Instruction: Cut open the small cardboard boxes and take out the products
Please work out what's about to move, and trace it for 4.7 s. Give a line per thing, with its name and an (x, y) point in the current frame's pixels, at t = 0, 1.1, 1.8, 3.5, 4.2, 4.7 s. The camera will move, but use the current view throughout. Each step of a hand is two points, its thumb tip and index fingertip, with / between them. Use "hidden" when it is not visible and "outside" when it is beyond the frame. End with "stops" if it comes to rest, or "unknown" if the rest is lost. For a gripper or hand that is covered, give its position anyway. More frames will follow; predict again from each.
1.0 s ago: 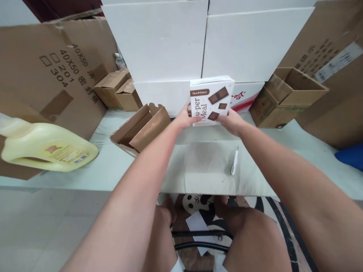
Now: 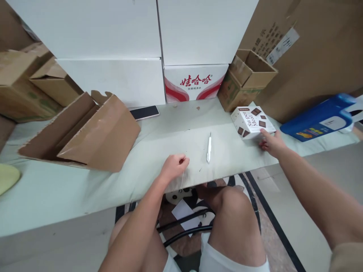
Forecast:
white Super Meal box: hidden (225, 98) (179, 87) (179, 87) hidden hidden
open plain brown carton: (88, 134) (88, 134) (88, 134) hidden (229, 85) (229, 85)
left hand: (188, 161)/(181, 167) (190, 163)/(181, 167) (183, 163)/(180, 172) (187, 162)/(180, 170) (185, 152)/(176, 158) (160, 157)/(149, 168)

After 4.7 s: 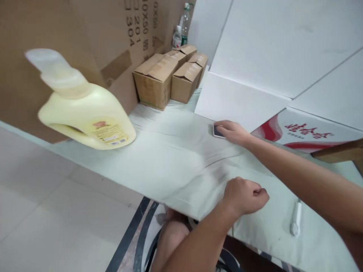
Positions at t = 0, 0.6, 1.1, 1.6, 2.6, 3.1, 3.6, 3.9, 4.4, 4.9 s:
brown carton with green print: (154, 81) (155, 84) (169, 104) (251, 176) (265, 194) (261, 193) (253, 188) (255, 188) (246, 187) (240, 182)
white utility knife: (297, 217) (297, 217) (297, 217) (327, 226) outside outside outside outside outside outside
left hand: (263, 194)/(251, 200) (234, 177)/(223, 179) (192, 151)/(189, 169) (239, 167)/(233, 146) (293, 198)/(271, 176) (292, 195)/(269, 175) (295, 195)/(271, 175) (296, 197)/(272, 174) (291, 192)/(274, 173) (289, 191)/(273, 171)
right hand: (217, 127)/(212, 126) (153, 74)/(153, 79) (186, 103)/(184, 105) (310, 205)/(307, 198) outside outside outside outside outside outside

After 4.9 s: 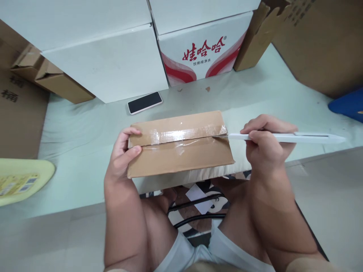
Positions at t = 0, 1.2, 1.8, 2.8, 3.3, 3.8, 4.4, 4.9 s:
brown carton with green print: (179, 144) (183, 154) (186, 160) (192, 157) (189, 145) (205, 144) (202, 153) (202, 148)
white Super Meal box: hidden (183, 162) (183, 162) (183, 162) (183, 162) (175, 162) (172, 145) (347, 136)
left hand: (142, 148)/(138, 134) (127, 132)/(122, 136) (143, 145)/(146, 147) (128, 178)/(123, 161) (110, 173)/(120, 156) (122, 168)/(127, 162) (108, 172)/(100, 147) (105, 184)/(96, 195)
right hand: (248, 133)/(241, 137) (226, 127)/(223, 131) (267, 176)/(255, 205) (223, 165)/(226, 175) (293, 158)/(249, 167) (182, 172)/(165, 138) (192, 161)/(170, 110) (327, 148)/(292, 136)

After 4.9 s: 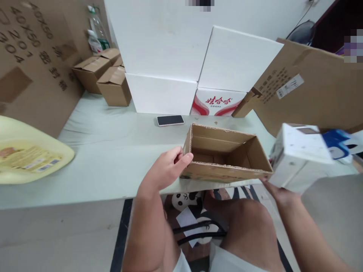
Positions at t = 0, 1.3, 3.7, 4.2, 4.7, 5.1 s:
brown carton with green print: (226, 154) (106, 146) stops
white Super Meal box: (299, 157) (222, 144) (258, 133) (253, 123) (246, 108) (246, 108)
left hand: (190, 154)/(177, 163) (210, 149)/(200, 142) (208, 154)/(201, 146) (202, 158)/(196, 148) (202, 159)/(196, 148) (206, 159)/(199, 149)
right hand: (292, 164)/(275, 156) (236, 146)/(230, 143) (264, 134)/(263, 137) (258, 126)/(259, 130) (244, 117)/(246, 116) (228, 123)/(227, 122)

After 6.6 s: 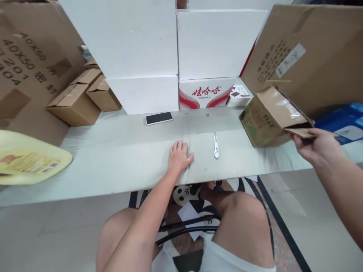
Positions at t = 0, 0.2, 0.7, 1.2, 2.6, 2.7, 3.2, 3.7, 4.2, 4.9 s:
brown carton with green print: (272, 117) (269, 111) (249, 95) (241, 92) stops
white utility knife: (216, 146) (216, 146) (216, 146) (216, 146) (216, 146) (216, 146) (216, 146) (216, 146) (214, 141) (197, 135)
small taped brown carton: (74, 106) (74, 106) (74, 106) (74, 106) (73, 112) (78, 110) (85, 119) (143, 154) (171, 154) (181, 156)
left hand: (191, 153)/(187, 145) (191, 153)/(186, 144) (190, 153)/(185, 144) (188, 154)/(184, 145) (144, 169)/(138, 168) (143, 171)/(138, 170) (121, 166)/(116, 167) (106, 157)/(111, 144) (144, 150)/(141, 148) (159, 152)/(155, 149)
right hand: (300, 131)/(301, 121) (292, 123)/(294, 116) (272, 95)/(264, 96) unknown

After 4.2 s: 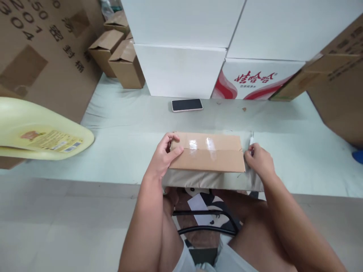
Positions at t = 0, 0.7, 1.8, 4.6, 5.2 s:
white utility knife: (251, 142) (284, 149) (261, 140) (279, 143) (279, 143)
small taped brown carton: (206, 153) (220, 158) (225, 161) (222, 161) (236, 161)
left hand: (183, 146)/(175, 142) (200, 152)/(191, 145) (207, 159)/(199, 150) (207, 140)/(196, 151) (209, 162)/(210, 167)
right hand: (246, 151)/(246, 150) (278, 150)/(260, 144) (249, 141)/(271, 128) (257, 154)/(254, 147) (280, 151)/(260, 159)

